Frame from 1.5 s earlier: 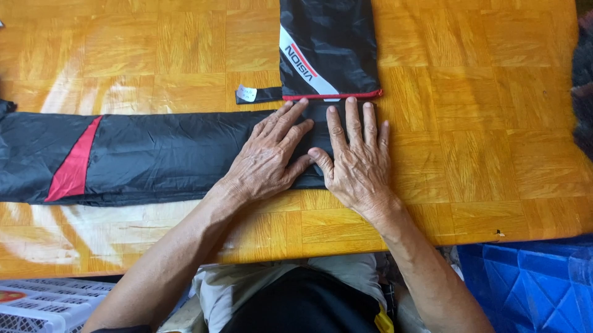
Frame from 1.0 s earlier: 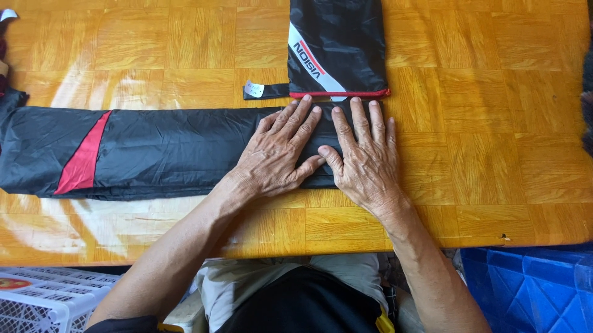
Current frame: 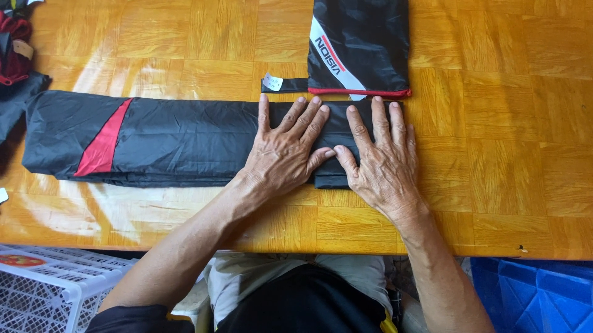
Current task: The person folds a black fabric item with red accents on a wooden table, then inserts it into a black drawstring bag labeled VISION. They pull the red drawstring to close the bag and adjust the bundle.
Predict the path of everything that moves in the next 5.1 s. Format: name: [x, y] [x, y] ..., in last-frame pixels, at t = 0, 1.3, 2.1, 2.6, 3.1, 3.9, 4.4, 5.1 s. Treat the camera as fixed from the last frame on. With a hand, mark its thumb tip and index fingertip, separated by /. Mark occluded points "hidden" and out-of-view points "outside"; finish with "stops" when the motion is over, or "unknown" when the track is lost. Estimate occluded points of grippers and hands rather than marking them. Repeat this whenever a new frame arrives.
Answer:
black fabric garment with red accent: [215, 143] [216, 143] [178, 144] [160, 145] [252, 144] [265, 143] [262, 145] [264, 140]
left hand: [333, 151]/[328, 108] [314, 150]/[326, 122] [268, 85]/[293, 92] [251, 111]/[234, 85] [342, 117]/[320, 82] [338, 148]/[341, 115] [344, 163]/[349, 118] [347, 157]/[345, 109]
right hand: [338, 150]/[351, 109] [384, 138]/[437, 103] [299, 176]/[313, 116] [265, 144]/[285, 102] [349, 137]/[369, 103] [346, 139]/[371, 103] [348, 136]/[368, 103] [350, 130]/[371, 95]

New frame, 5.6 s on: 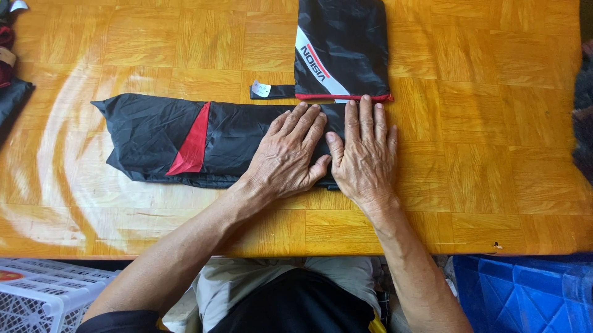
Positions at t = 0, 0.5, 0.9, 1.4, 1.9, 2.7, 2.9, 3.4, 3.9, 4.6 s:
black fabric garment with red accent: [247, 142] [245, 143] [244, 143] [248, 140] [252, 141] [243, 137] [243, 135] [289, 142] [295, 138] [298, 135]
left hand: [329, 162]/[324, 116] [326, 161]/[326, 115] [326, 161]/[323, 111] [319, 180]/[300, 133] [210, 199]/[204, 185] [212, 114]/[201, 126] [205, 122]/[186, 129] [226, 149]/[240, 118] [245, 158]/[269, 125] [299, 141]/[305, 97]
right hand: [330, 135]/[349, 102] [327, 139]/[340, 108] [323, 137]/[329, 104] [312, 145]/[321, 104] [308, 147]/[314, 107] [300, 144]/[310, 106] [301, 143]/[310, 106] [303, 144]/[315, 108] [306, 143]/[314, 107] [308, 142]/[320, 108]

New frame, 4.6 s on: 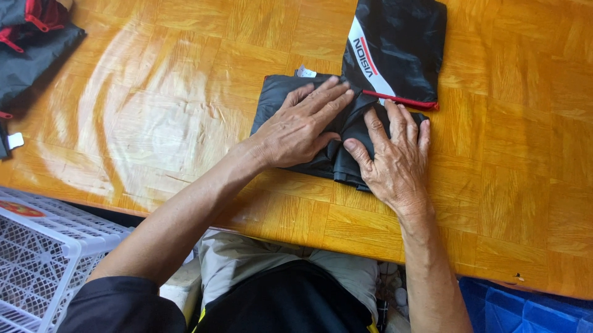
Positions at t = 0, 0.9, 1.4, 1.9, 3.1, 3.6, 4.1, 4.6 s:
black fabric garment with red accent: [337, 131] [339, 133] [341, 132] [342, 134] [348, 138] [341, 139] [343, 132] [348, 129]
left hand: [337, 138]/[353, 94] [336, 142]/[358, 111] [342, 152]/[360, 124] [328, 173]/[370, 102] [351, 163]/[364, 112] [348, 154]/[360, 113] [347, 147]/[358, 112] [330, 146]/[351, 116]
right hand: [346, 141]/[364, 108] [353, 139]/[371, 100] [357, 136]/[376, 98] [357, 137]/[373, 99] [367, 137]/[435, 100] [411, 132]/[420, 115] [490, 160]/[436, 134] [334, 152]/[377, 132]

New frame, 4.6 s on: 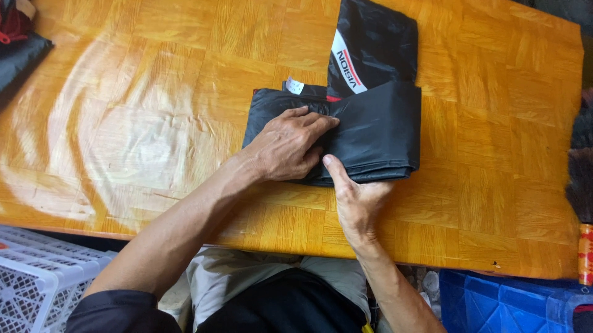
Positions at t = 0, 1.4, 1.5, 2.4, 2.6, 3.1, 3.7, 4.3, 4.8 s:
black fabric garment with red accent: [335, 135] [283, 139] [283, 139] [352, 145] [357, 144] [356, 145] [343, 145] [364, 148] [314, 136]
left hand: [319, 152]/[337, 122] [285, 90]/[245, 73] [287, 108]/[251, 78] [339, 158]/[327, 117] [339, 155]/[322, 115] [338, 159]/[323, 120] [329, 158]/[318, 126] [326, 147]/[318, 126] [323, 118]/[299, 88]
right hand: [323, 158]/[363, 137] [327, 180]/[285, 130] [320, 190]/[287, 130] [355, 151]/[382, 124] [358, 157]/[415, 116] [392, 133]/[402, 138] [317, 164]/[339, 124] [276, 118]/[318, 123] [298, 121]/[319, 72]

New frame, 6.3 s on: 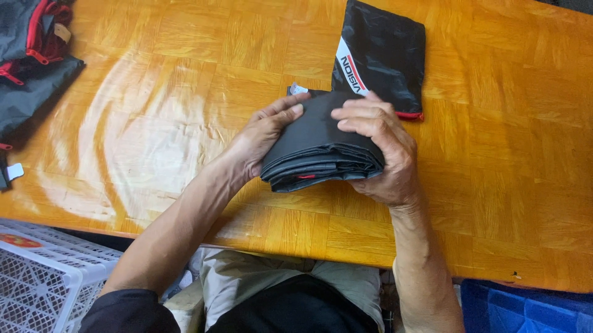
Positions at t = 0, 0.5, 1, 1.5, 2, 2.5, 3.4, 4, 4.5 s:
black fabric garment with red accent: [322, 143] [315, 93] [335, 107] [329, 133] [329, 140] [328, 141] [319, 157] stops
left hand: [301, 109]/[309, 97] [316, 116]/[258, 76] [323, 139]/[301, 96] [329, 148]/[317, 109] [332, 164]/[299, 88] [330, 155]/[306, 96] [329, 142]/[300, 92] [320, 118]/[307, 99] [338, 166]/[327, 117]
right hand: [335, 156]/[339, 128] [313, 146]/[329, 95] [340, 118]/[358, 98] [361, 126]/[387, 80] [369, 137]/[388, 112] [343, 155]/[387, 126] [363, 105]/[367, 118] [343, 95]/[351, 116] [339, 94]/[350, 115]

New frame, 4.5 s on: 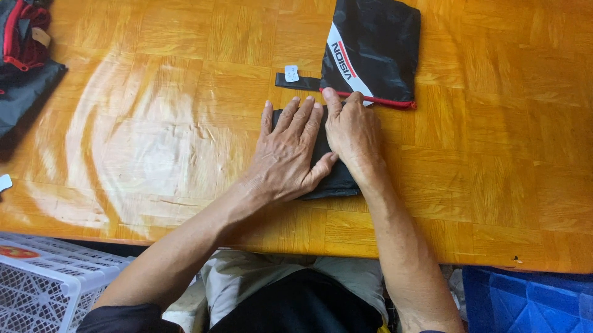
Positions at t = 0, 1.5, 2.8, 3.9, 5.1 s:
black fabric garment with red accent: [315, 153] [316, 147] [316, 136] [379, 138] [380, 125]
left hand: [333, 159]/[319, 109] [351, 187]/[330, 100] [317, 124]/[288, 104] [359, 86]/[345, 84] [366, 75]/[373, 75]
right hand: [330, 84]/[344, 105] [342, 93]/[342, 115] [325, 95]/[329, 94] [390, 113]/[383, 103] [395, 98]/[403, 71]

